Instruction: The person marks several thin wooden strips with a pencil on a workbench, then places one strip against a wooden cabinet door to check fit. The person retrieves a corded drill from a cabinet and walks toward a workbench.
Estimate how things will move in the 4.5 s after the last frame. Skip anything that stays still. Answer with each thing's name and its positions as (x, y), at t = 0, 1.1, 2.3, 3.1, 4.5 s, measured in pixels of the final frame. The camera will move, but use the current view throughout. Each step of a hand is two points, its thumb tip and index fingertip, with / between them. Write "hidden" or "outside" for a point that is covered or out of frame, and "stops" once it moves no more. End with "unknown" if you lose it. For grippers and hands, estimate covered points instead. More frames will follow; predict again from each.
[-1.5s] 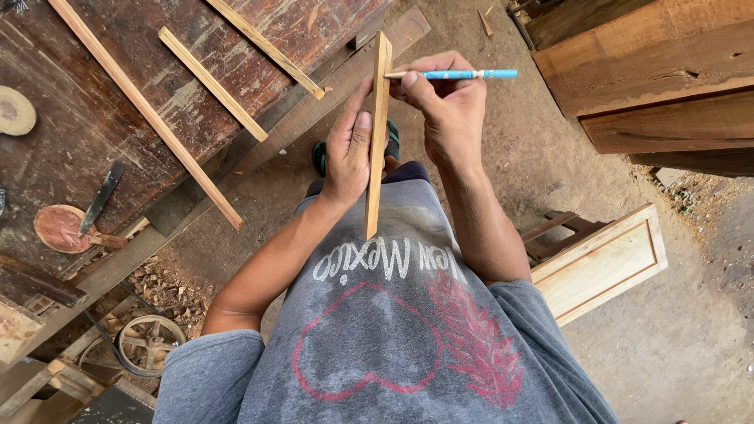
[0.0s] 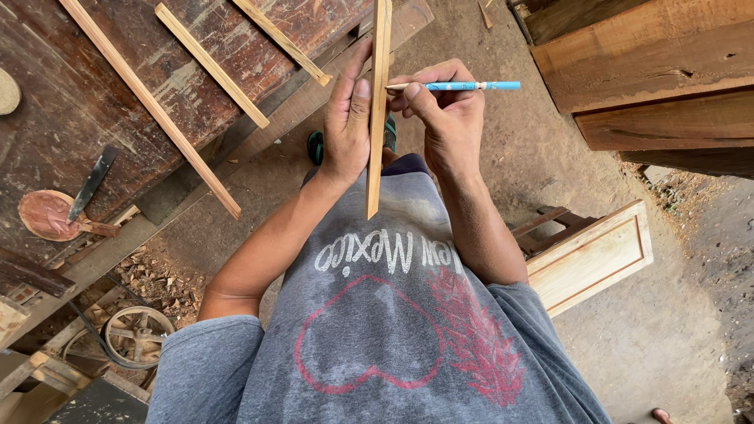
blue pencil: (455, 86) (450, 86) (449, 83) (443, 105) (437, 137)
short mitered wooden strip: (378, 104) (377, 101) (375, 101) (372, 96) (201, 95)
left hand: (364, 86)/(370, 42) (363, 85)/(369, 42) (362, 84)/(366, 42) (356, 74)/(357, 34) (193, 62)/(175, 63)
right hand: (410, 86)/(421, 83) (405, 88)/(414, 84) (406, 83)/(411, 79) (397, 111)/(405, 106) (405, 145)/(409, 139)

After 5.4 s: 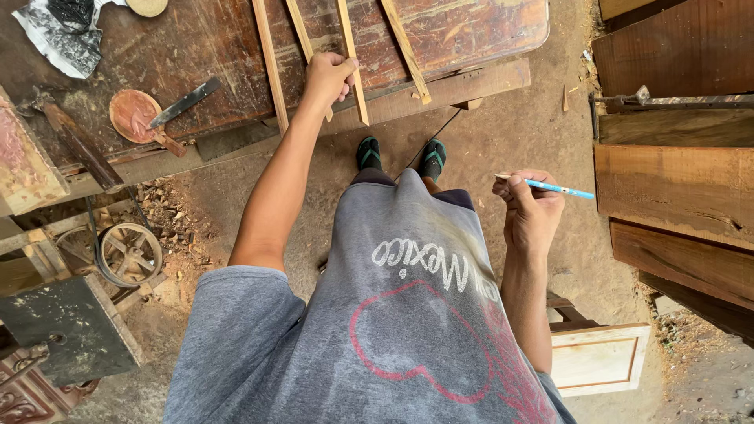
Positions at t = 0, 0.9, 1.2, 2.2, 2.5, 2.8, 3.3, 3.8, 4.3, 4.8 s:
blue pencil: (545, 186) (547, 186) (550, 185) (627, 90) (630, 101) (635, 102) (630, 114) (643, 123) (635, 131) (609, 147)
short mitered wooden strip: (352, 59) (339, 38) (360, 45) (515, 139) (516, 146) (515, 149) (523, 143) (527, 148) (528, 147) (535, 136)
left hand: (354, 62)/(352, 73) (353, 45)/(345, 29) (344, 55)/(354, 52) (472, 149)/(494, 125) (474, 156)/(494, 132) (472, 159)/(492, 136) (478, 157)/(499, 131) (479, 162)/(502, 138) (480, 163)/(504, 135) (486, 154)/(510, 126)
right hand: (515, 177)/(520, 176) (517, 176)/(521, 174) (518, 176)/(521, 175) (601, 67)/(597, 64) (601, 76)/(602, 75) (604, 77)/(605, 76) (596, 94)/(596, 92) (609, 98)/(607, 98) (596, 106)/(598, 106) (569, 124)/(570, 123)

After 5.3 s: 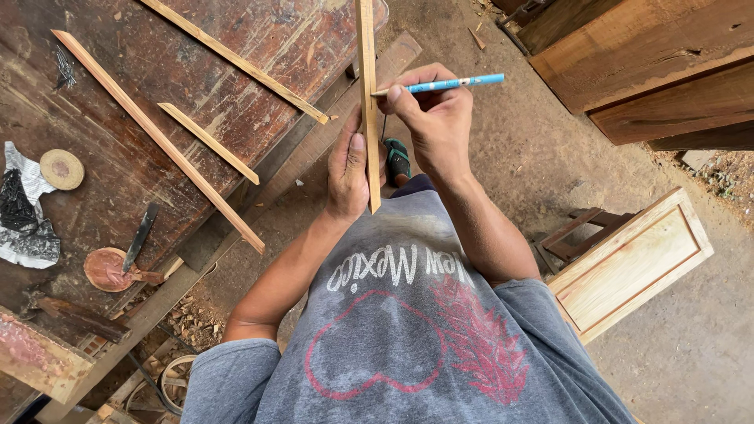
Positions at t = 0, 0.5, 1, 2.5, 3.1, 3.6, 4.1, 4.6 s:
blue pencil: (438, 86) (435, 107) (436, 92) (449, 160) (436, 141) (474, 121) (471, 99) (463, 95)
short mitered wooden strip: (370, 101) (363, 101) (367, 103) (282, 107) (227, 117) stops
long pale wooden strip: (224, 52) (224, 52) (224, 52) (224, 52) (224, 52) (109, 121) (93, 136) (92, 164)
left hand: (355, 138)/(366, 99) (353, 131)/(359, 91) (357, 137)/(357, 93) (270, 120)/(269, 83) (246, 125)/(239, 124) (319, 107)/(327, 121) (324, 132)/(316, 129) (318, 154)/(318, 135)
right hand: (393, 90)/(399, 87) (392, 111)/(398, 107) (390, 95)/(396, 92) (416, 169)/(420, 167) (407, 148)/(411, 145) (445, 124)/(449, 121) (443, 106)/(446, 105) (434, 101)/(437, 101)

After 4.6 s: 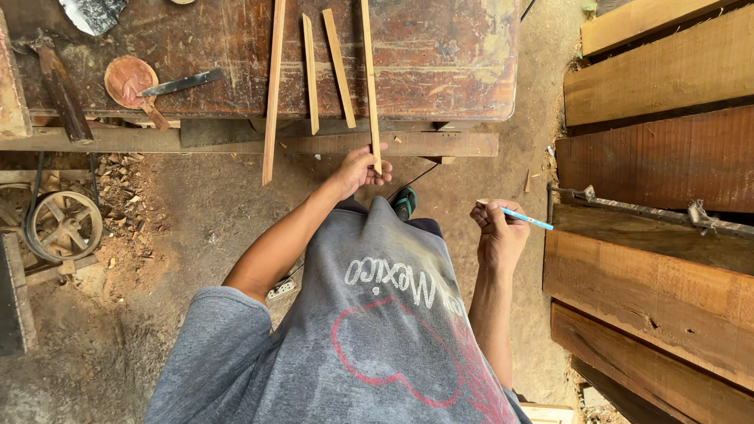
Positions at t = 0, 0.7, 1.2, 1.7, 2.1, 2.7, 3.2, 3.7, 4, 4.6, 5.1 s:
blue pencil: (516, 216) (518, 214) (515, 207) (543, 180) (549, 136) (533, 113) (538, 119) (531, 118) (524, 122) (510, 129) (492, 144)
long pale wooden strip: (369, 59) (371, 71) (368, 71) (459, 111) (448, 144) (455, 135) (452, 133) (448, 133) (448, 132) (442, 135) (436, 137)
left hand: (374, 155)/(385, 143) (376, 138)/(367, 129) (379, 137)/(369, 124) (332, 205)/(334, 210) (329, 229)/(326, 239) (331, 232)/(326, 238) (331, 231)/(324, 239) (329, 230)/(324, 237) stops
right hand: (494, 201)/(496, 203) (497, 202)/(498, 203) (492, 195)/(493, 196) (522, 166)/(521, 168) (536, 119)/(535, 122) (518, 96)/(511, 100) (517, 95)/(509, 101) (515, 98)/(508, 103) (514, 100)/(508, 105) (495, 112)/(488, 116) (477, 128)/(476, 130)

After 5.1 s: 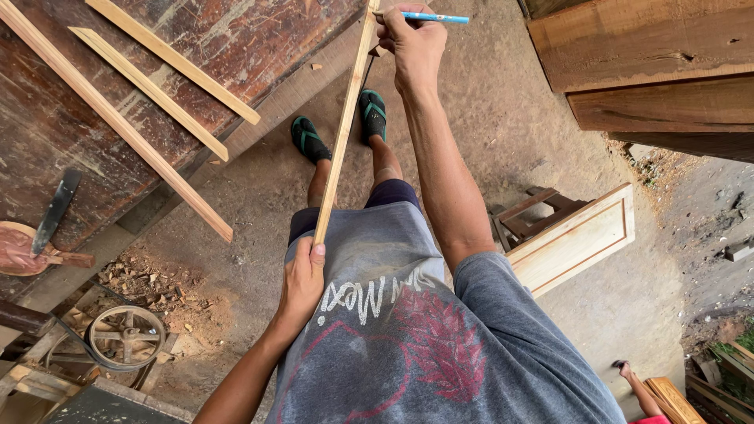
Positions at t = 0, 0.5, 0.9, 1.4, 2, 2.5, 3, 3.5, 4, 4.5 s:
blue pencil: (422, 16) (415, 37) (417, 31) (408, 54) (435, 90) (429, 44) (426, 34) (425, 72) (425, 122) (426, 171)
long pale wooden strip: (352, 97) (341, 113) (337, 113) (332, 118) (343, 113) (396, 134) (393, 138) (383, 155) (382, 167) (380, 186)
left hand: (320, 245)/(318, 245) (314, 242)/(313, 244) (311, 241)/(310, 241) (310, 240)/(310, 242) (334, 218)/(346, 213) (361, 204)/(381, 214) stops
right hand: (391, 9)/(390, 11) (386, 30)/(388, 33) (386, 25)/(384, 28) (379, 47)/(381, 48) (407, 82)/(408, 84) (399, 42)/(397, 42) (392, 32)/(386, 38) (393, 72)/(396, 71) (392, 122)/(394, 121) (395, 173)/(396, 171)

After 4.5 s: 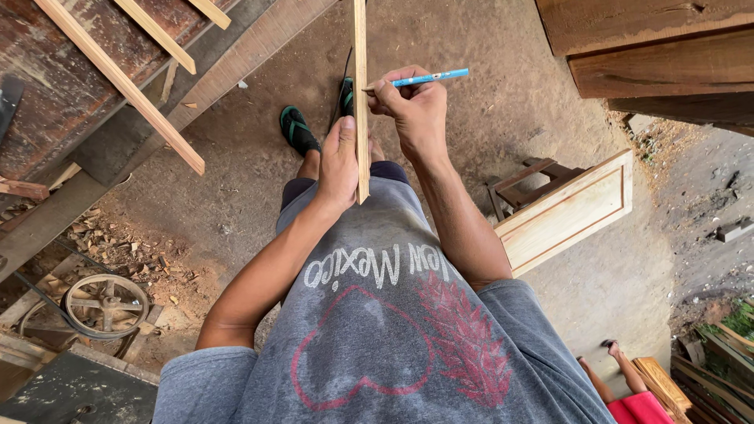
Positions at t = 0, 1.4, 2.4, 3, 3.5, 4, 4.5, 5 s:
blue pencil: (417, 80) (407, 145) (476, 104) (506, 27) outside (51, 48) outside hidden
long pale wooden strip: (360, 57) (342, 117) outside outside outside stops
left hand: (345, 119)/(366, 132) (336, 106)/(358, 122) (277, 46)/(303, 58) (289, 20)/(297, 39) (228, 68)/(226, 67) (75, 60)/(85, 68) outside (219, 70)/(207, 63)
right hand: (382, 81)/(384, 82) (371, 145)/(376, 145) (448, 101)/(449, 99) (476, 26)/(476, 26) outside (172, 73)/(155, 46) outside outside

